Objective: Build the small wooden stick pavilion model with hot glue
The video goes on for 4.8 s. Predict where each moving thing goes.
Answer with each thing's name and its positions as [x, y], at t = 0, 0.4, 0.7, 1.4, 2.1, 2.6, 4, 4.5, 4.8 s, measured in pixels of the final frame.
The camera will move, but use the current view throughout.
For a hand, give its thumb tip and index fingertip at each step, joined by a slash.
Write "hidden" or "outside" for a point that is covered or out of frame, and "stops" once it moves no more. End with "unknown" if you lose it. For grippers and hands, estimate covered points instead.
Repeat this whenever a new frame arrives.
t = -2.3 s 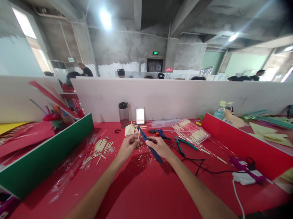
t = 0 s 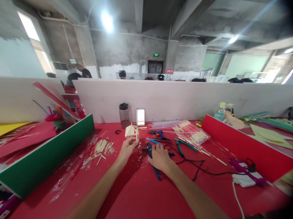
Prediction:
light blue marker pen: [153, 141] hidden hidden hidden hidden hidden hidden hidden [147, 139]
right hand: [148, 157]/[153, 148] [144, 134]/[141, 130] [141, 130]/[135, 126] [138, 132]/[133, 126] [138, 132]/[133, 126] [138, 132]/[133, 126] [148, 137]/[149, 136] [147, 134]/[148, 135] [147, 141]/[151, 134]

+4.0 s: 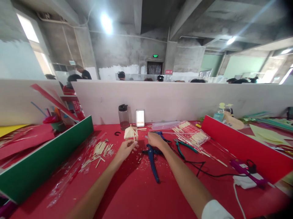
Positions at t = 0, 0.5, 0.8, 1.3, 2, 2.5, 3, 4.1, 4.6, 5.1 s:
light blue marker pen: hidden hidden [147, 141] [152, 135] [144, 129] [142, 132] [142, 133] [142, 132] [150, 135] [149, 141]
left hand: [138, 142]/[138, 145] [138, 142]/[138, 144] [138, 141]/[138, 145] [137, 140]/[138, 144] [136, 139]/[138, 144] [136, 140]/[138, 144] [137, 140]/[138, 144] [136, 140]/[138, 145] [139, 145]/[136, 150] [138, 156]/[132, 163]
right hand: [148, 139]/[148, 137] [146, 136]/[147, 136] [147, 143]/[151, 135] [147, 129]/[145, 131] [138, 132]/[136, 132] [138, 135]/[136, 134] [137, 136]/[135, 134] [138, 135]/[137, 134] [147, 136]/[144, 134] [148, 142]/[145, 139]

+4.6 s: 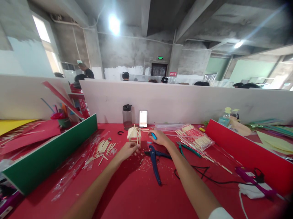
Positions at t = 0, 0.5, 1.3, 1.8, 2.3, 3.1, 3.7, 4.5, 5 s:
dark blue cutter pliers: [154, 158] [154, 158] [154, 158] [154, 158] [154, 158] [154, 158] [154, 158] [153, 150] [158, 150]
light blue marker pen: [153, 136] [151, 142] [160, 147] [162, 140] [157, 141] [157, 138] [154, 143] [154, 143] hidden
left hand: [142, 145]/[139, 150] [141, 156]/[134, 163] [148, 148]/[149, 148] [144, 143]/[143, 143] [146, 145]/[145, 145] [143, 143]/[142, 146] [141, 145]/[138, 150] [140, 141]/[139, 144] [141, 143]/[140, 146]
right hand: [150, 137]/[147, 135] [150, 143]/[148, 140] [149, 149]/[150, 144] [157, 139]/[154, 140] [153, 141]/[153, 141] [153, 140]/[151, 139] [154, 149]/[154, 146] [153, 156]/[155, 151] [156, 149]/[155, 145]

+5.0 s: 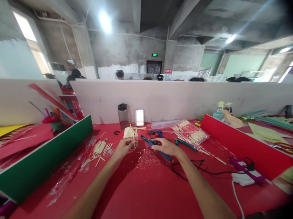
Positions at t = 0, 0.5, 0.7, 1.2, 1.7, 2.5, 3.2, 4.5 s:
dark blue cutter pliers: [155, 147] [153, 146] [152, 147] [150, 147] [150, 147] [149, 146] [149, 146] [145, 144]
short wooden stick: [134, 138] [135, 138] [135, 138] [138, 138] [137, 139] [137, 139] [137, 139] [138, 143]
right hand: [152, 147]/[151, 142] [150, 147]/[149, 145] [150, 147]/[147, 146] [148, 147]/[146, 144] [149, 147]/[146, 145] [149, 147]/[146, 146] [148, 147]/[146, 145] [146, 145]/[148, 148]

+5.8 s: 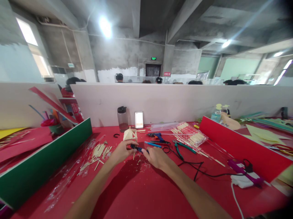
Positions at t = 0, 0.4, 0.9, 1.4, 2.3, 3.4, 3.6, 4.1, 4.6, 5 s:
dark blue cutter pliers: [140, 149] [140, 149] [140, 149] [147, 155] [150, 161] stops
blue hot glue gun: [157, 135] [157, 135] [157, 135] [157, 135] [157, 135] [157, 135] [156, 135] [157, 126] [155, 130] [149, 138]
short wooden stick: [134, 154] [134, 154] [135, 155] [129, 157] [139, 143] [136, 141] [136, 141] [136, 142] hidden hidden
left hand: [138, 150]/[139, 146] [138, 151]/[138, 147] [139, 149]/[139, 146] [134, 150]/[135, 150] [138, 146]/[139, 143] [137, 145]/[137, 150] [137, 145]/[136, 150] [137, 145]/[135, 150] [124, 138]/[125, 139] [127, 139]/[126, 140]
right hand: [143, 150]/[148, 155] [143, 150]/[147, 155] [143, 149]/[147, 153] [148, 158]/[153, 153] [139, 143]/[138, 145] [154, 133]/[155, 133] [157, 136]/[162, 138] [161, 129]/[160, 133] [156, 137]/[155, 138] [149, 142]/[148, 142]

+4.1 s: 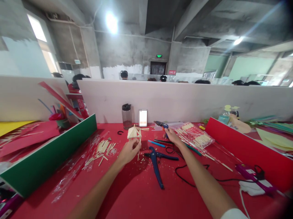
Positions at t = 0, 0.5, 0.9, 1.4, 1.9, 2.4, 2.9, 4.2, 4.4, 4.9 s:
blue hot glue gun: [163, 125] [164, 129] [156, 138] [150, 139] [150, 140] [150, 140] [150, 139] [152, 141] stops
left hand: [141, 143]/[139, 148] [129, 135]/[129, 136] [131, 136]/[130, 138] stops
right hand: [165, 129]/[164, 132] [160, 136]/[159, 137] [153, 141]/[152, 141] [148, 142]/[151, 144] [147, 142]/[150, 143] [147, 143]/[150, 145] [148, 142]/[150, 143] [150, 143]/[151, 144] stops

